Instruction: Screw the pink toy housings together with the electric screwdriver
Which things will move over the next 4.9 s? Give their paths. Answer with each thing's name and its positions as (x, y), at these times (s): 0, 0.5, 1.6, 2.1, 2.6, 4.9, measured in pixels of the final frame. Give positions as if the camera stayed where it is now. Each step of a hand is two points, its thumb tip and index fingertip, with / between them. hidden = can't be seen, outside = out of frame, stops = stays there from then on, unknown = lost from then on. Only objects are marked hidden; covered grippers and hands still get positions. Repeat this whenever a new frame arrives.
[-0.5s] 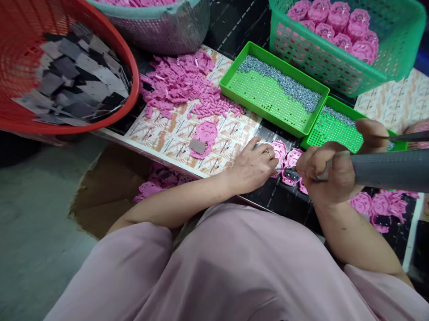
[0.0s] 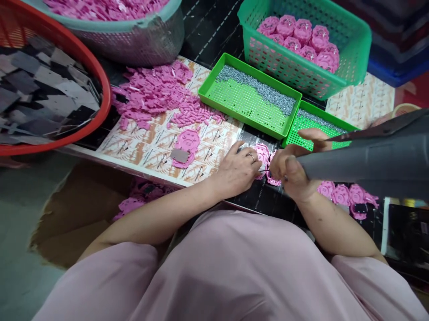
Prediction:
grey electric screwdriver: (368, 142) (391, 128) hidden hidden (394, 116) (330, 163)

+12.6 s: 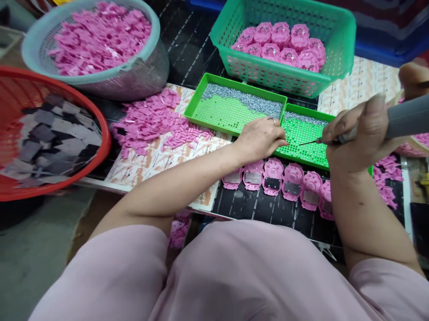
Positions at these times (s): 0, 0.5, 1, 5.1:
grey electric screwdriver: hidden (299, 176) (273, 194) (258, 194)
pink toy housing with grey plate: (233, 176) (234, 171) (236, 166) (234, 171)
left hand: (287, 143)/(279, 142) (257, 175)/(255, 173) (247, 181)/(247, 180) (232, 184)/(230, 183)

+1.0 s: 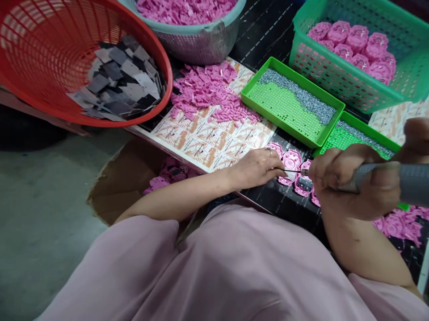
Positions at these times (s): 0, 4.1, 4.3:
grey electric screwdriver: (389, 181) (371, 177) (349, 193)
left hand: (285, 172)/(282, 172) (270, 170)/(265, 169) (271, 177)/(261, 172)
right hand: (375, 166)/(344, 190) (354, 160)/(331, 185) (343, 190)/(324, 203)

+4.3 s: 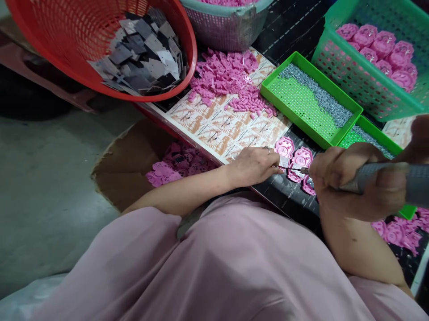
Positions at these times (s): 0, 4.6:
grey electric screwdriver: (389, 181) (367, 159)
left hand: (282, 171)/(272, 166) (274, 159)/(274, 161)
right hand: (389, 174)/(351, 193) (339, 138)/(324, 168)

